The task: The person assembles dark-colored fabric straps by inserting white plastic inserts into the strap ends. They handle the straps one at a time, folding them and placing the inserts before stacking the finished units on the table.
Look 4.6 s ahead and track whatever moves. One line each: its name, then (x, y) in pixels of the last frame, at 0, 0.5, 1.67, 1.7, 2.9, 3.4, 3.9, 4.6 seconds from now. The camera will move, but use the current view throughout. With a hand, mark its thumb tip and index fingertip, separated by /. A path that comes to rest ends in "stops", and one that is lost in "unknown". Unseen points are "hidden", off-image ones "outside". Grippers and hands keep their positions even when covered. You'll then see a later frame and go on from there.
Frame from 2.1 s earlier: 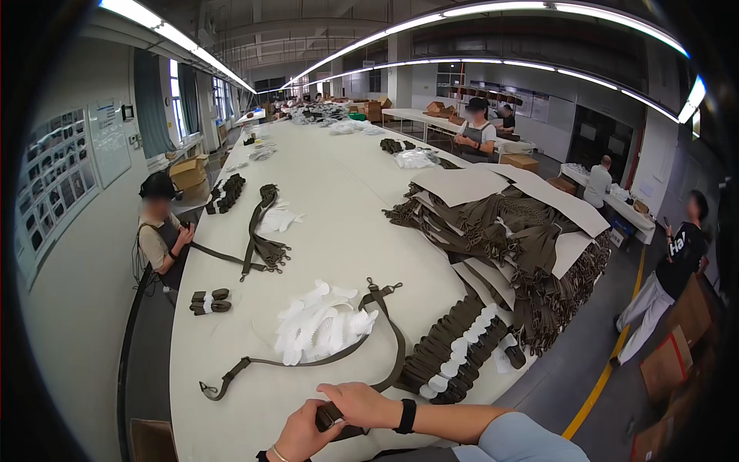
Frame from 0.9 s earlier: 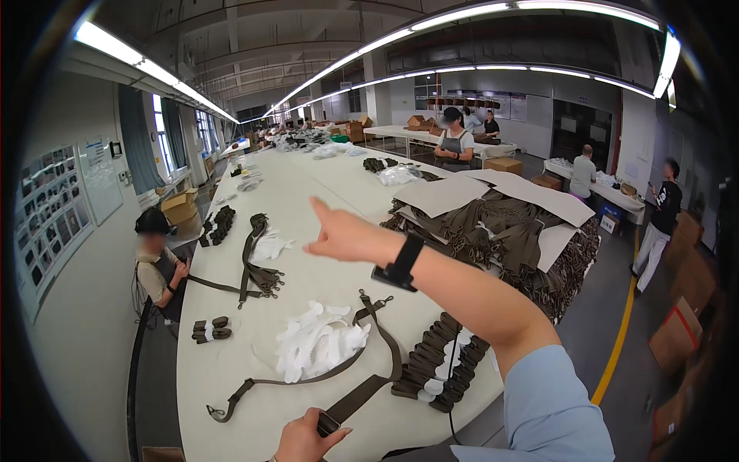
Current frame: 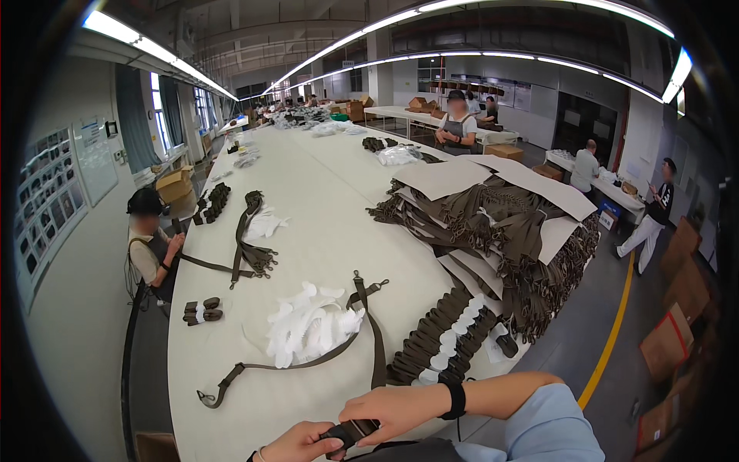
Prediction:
dark olive webbing strap with metal hooks: (353, 431) (345, 436) (347, 402) (347, 403) (361, 400) (329, 417) (334, 425) (326, 409)
left hand: (340, 440)/(342, 446) (330, 442)/(329, 454) (333, 417)/(344, 430) (335, 417)/(347, 430) (343, 428)/(329, 426) (339, 418)/(339, 423) (337, 422)/(345, 434) (321, 418)/(335, 423)
right hand: (363, 445)/(347, 423) (360, 447)/(347, 421) (354, 387)/(333, 374) (349, 389)/(332, 376) (359, 373)/(354, 367) (350, 424)/(321, 401) (349, 420)/(334, 406) (339, 408)/(310, 395)

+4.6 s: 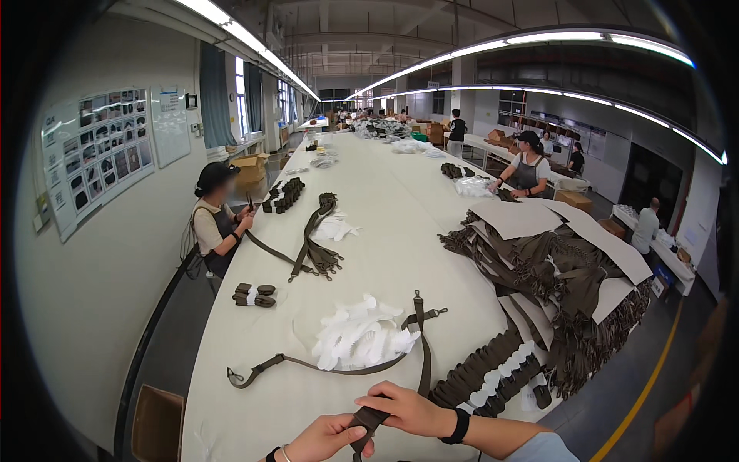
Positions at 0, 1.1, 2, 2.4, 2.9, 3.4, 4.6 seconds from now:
dark olive webbing strap with metal hooks: (368, 420) (372, 370) (357, 374) (353, 374) (353, 374) (360, 379) (423, 329)
left hand: (364, 428)/(374, 435) (367, 356)/(375, 342) (314, 335)/(335, 337) (308, 336)/(327, 346) (307, 341)/(329, 348) (341, 360)/(336, 334) (411, 387)/(415, 391)
right hand: (378, 422)/(357, 403) (363, 386)/(358, 376) (358, 412)/(361, 397) (353, 407)/(363, 399) (355, 401)/(362, 398) (365, 404)/(366, 403) (403, 354)/(395, 356)

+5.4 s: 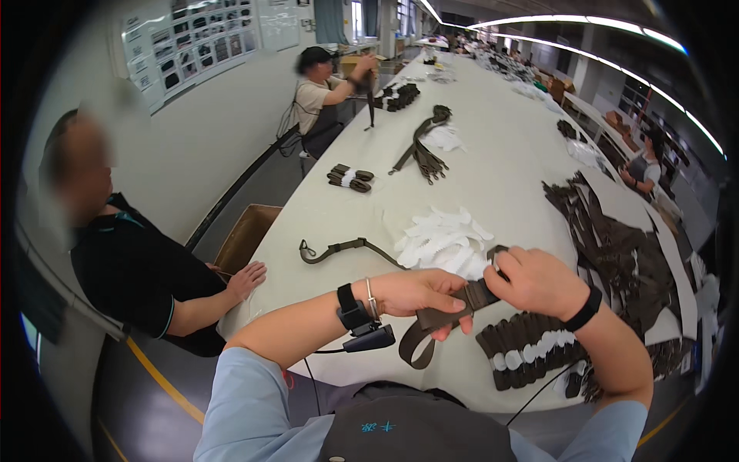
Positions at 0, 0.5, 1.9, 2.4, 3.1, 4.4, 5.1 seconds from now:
dark olive webbing strap with metal hooks: (473, 297) (451, 336) (459, 283) (507, 244) (412, 361) (409, 387) (436, 303)
left hand: (464, 306)/(467, 311) (470, 326)/(461, 343) (476, 265)/(483, 260) (478, 310)/(481, 299) (456, 294)/(469, 310) (450, 323)/(425, 333) (440, 256)/(452, 259)
right hand: (505, 283)/(498, 272) (487, 320)/(480, 312) (448, 314)/(441, 312) (500, 243)/(482, 253) (436, 338)/(435, 330) (430, 363)/(422, 358) (460, 316)/(473, 276)

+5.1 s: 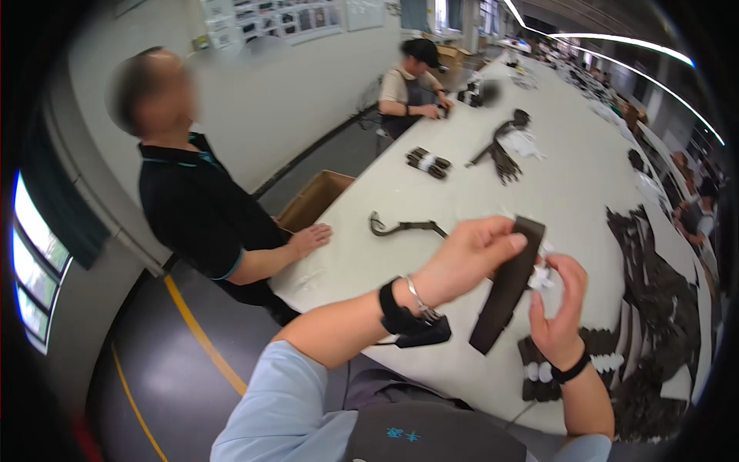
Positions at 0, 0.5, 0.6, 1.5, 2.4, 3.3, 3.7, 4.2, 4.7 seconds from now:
dark olive webbing strap with metal hooks: (508, 284) (547, 260) (547, 260) (573, 273) (566, 286) (484, 345) (486, 347) (448, 337) (446, 335)
left hand: (521, 239)/(529, 246) (570, 209)/(574, 211) (571, 205)/(575, 210) (531, 315)/(526, 321) (458, 332)/(468, 325) (433, 372)/(428, 360) (434, 358)/(441, 352) (434, 343)/(439, 339) (430, 338)/(431, 332)
right hand: (522, 304)/(544, 266) (514, 288)/(512, 264) (513, 284)/(514, 264) (554, 282)/(554, 269) (550, 289)/(554, 294) (480, 341)/(488, 349) (485, 340)/(494, 346) (445, 359)/(465, 349) (451, 359)/(463, 350)

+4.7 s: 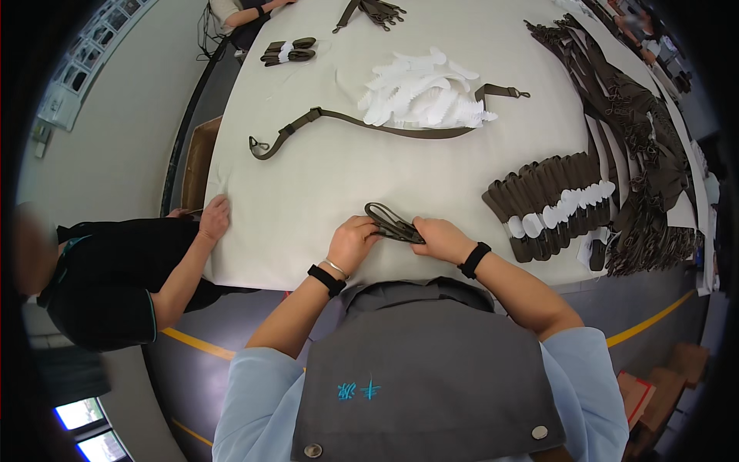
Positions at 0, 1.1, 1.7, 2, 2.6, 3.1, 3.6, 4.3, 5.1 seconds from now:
dark olive webbing strap with metal hooks: (395, 225) (394, 229) (394, 228) (393, 227) (389, 223) (403, 223) (404, 224) (404, 219) (409, 220)
left hand: (378, 237)/(376, 230) (375, 237)/(371, 233) (375, 237)/(367, 231) (379, 233)/(376, 222) (373, 236)/(370, 221) (392, 233)/(393, 218) (392, 234)/(394, 218) (395, 226)/(397, 216) (393, 228)/(397, 220)
right hand: (414, 248)/(422, 232) (420, 241)/(418, 223) (420, 239)/(420, 221) (420, 238)/(418, 220) (421, 228)/(417, 215) (423, 234)/(414, 208) (418, 234)/(415, 212) (414, 226)/(411, 210) (446, 102)/(447, 104)

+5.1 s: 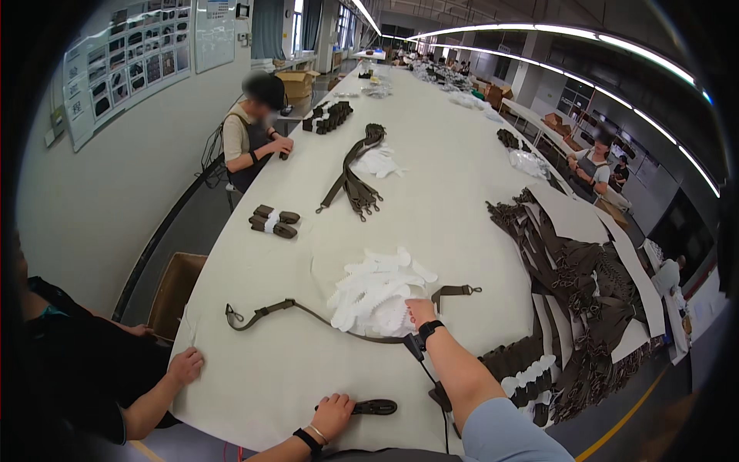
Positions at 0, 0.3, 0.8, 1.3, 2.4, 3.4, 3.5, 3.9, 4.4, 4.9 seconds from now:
dark olive webbing strap with metal hooks: (363, 407) (359, 398) (371, 373) (373, 397) (368, 445) (389, 452) (385, 453) (374, 448) (385, 440) (396, 441)
white plastic wrap insert: hidden (422, 291) (351, 361) (362, 395) (377, 440) (384, 449) (385, 451) (378, 448) (386, 434) (392, 439)
left hand: (348, 412)/(352, 405) (348, 408)/(348, 398) (362, 397)/(360, 384) (359, 421)/(354, 392) (368, 454)/(368, 430) (377, 460)/(377, 440) (376, 459)/(374, 437) (372, 452)/(367, 440) (385, 442)/(382, 433) (393, 431)/(394, 429)
right hand: (406, 301)/(406, 302) (423, 279)/(427, 276) (370, 373)/(358, 357) (379, 408)/(370, 407) (378, 435)/(390, 437) (386, 443)/(387, 439) (384, 444)/(386, 442) (373, 447)/(375, 445) (393, 448)/(393, 435) (399, 447)/(400, 437)

